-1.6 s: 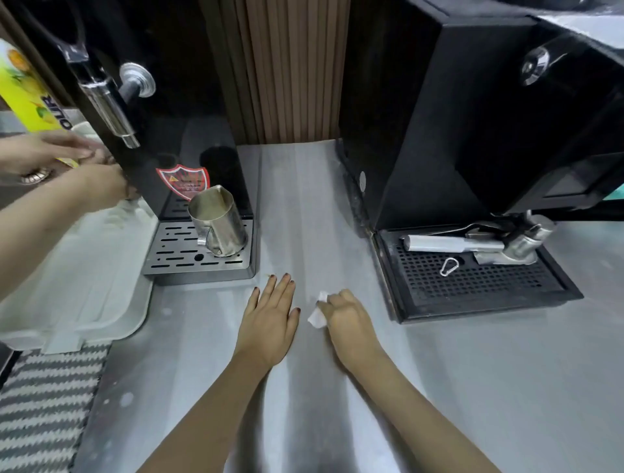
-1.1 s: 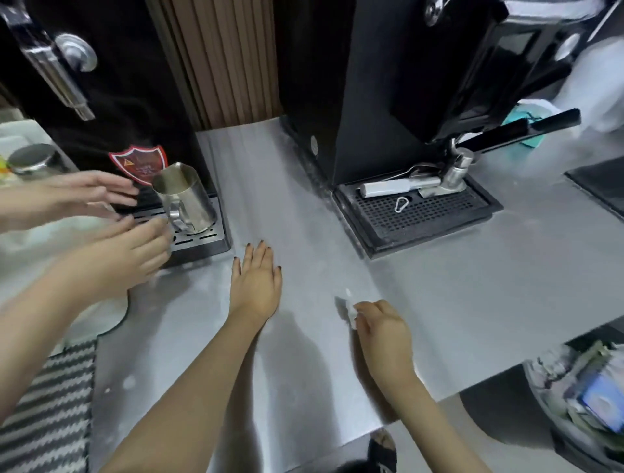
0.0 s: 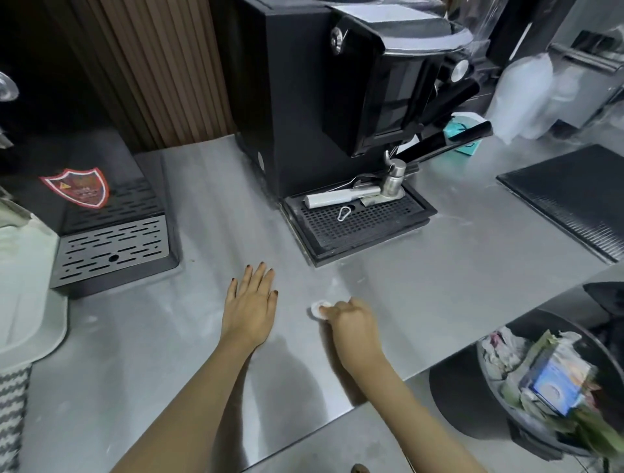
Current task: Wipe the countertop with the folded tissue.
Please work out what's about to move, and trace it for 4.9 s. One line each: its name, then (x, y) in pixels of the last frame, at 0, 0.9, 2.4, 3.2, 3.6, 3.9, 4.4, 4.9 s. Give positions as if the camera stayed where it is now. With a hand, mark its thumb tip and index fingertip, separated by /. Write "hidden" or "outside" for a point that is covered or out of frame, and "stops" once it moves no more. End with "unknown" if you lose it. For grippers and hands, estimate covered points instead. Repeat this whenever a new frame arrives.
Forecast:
folded white tissue: (320, 310) (299, 360) (386, 277) (480, 271) (490, 266) (491, 276) (456, 224) (434, 201)
left hand: (272, 288)/(269, 265) (272, 287)/(270, 267) (271, 288)/(268, 267) (423, 289)/(409, 262) (432, 273)/(420, 248) (431, 264)/(424, 241) (421, 267)/(416, 248) (421, 259)/(410, 240)
right hand: (328, 351)/(322, 334) (317, 370)/(311, 356) (393, 294)/(394, 293) (498, 286)/(487, 282) (505, 271)/(497, 272) (499, 299)/(499, 296) (459, 240)/(460, 236) (443, 198)/(440, 198)

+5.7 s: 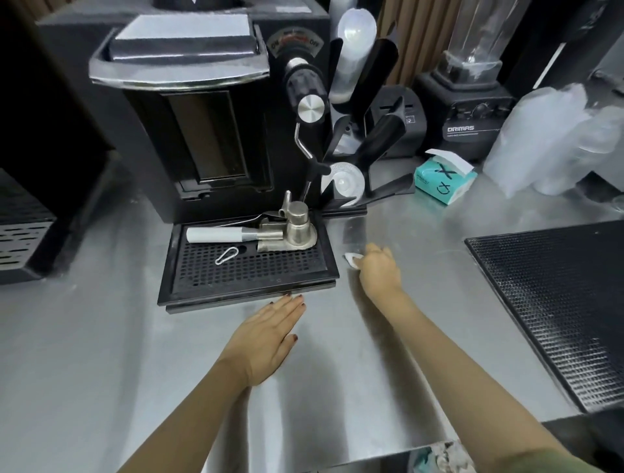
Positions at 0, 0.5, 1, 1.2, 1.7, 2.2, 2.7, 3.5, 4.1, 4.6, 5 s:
folded white tissue: (353, 260) (354, 293) (373, 319) (379, 300) (364, 327) (383, 296) (402, 267) (421, 261) (407, 239) (404, 215) (431, 283)
left hand: (296, 331)/(303, 300) (295, 330)/(303, 300) (292, 329)/(303, 301) (292, 329)/(303, 301) (292, 329)/(303, 301) (291, 329)/(302, 301) (293, 330)/(303, 302) (377, 307)/(370, 274) (367, 313)/(357, 289) (366, 312)/(358, 286) (373, 308)/(363, 273)
right hand: (367, 258)/(367, 256) (353, 298)/(362, 296) (367, 313)/(363, 316) (377, 297)/(376, 308) (367, 340)/(376, 348) (389, 302)/(385, 293) (420, 269)/(420, 266) (433, 271)/(425, 266) (421, 243)/(415, 240) (418, 224)/(412, 220) (450, 295)/(434, 292)

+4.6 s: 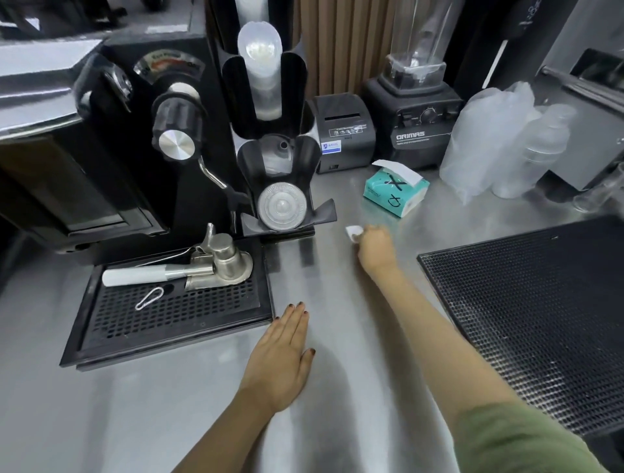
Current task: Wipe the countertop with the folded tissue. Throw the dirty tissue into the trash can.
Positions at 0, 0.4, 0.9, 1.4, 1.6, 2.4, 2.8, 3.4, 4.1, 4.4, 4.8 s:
folded white tissue: (354, 233) (378, 310) (329, 417) (276, 340) (284, 363) outside outside outside outside outside outside
left hand: (308, 348)/(302, 317) (310, 347)/(305, 304) (242, 384)/(258, 354) (160, 395)/(171, 352) (163, 390)/(170, 351) (405, 445)/(409, 392) (443, 414)/(428, 360) outside outside outside outside
right hand: (368, 243)/(363, 238) (396, 324)/(382, 320) (335, 470)/(321, 460) (285, 363)/(279, 351) (297, 384)/(290, 364) outside outside outside outside outside outside

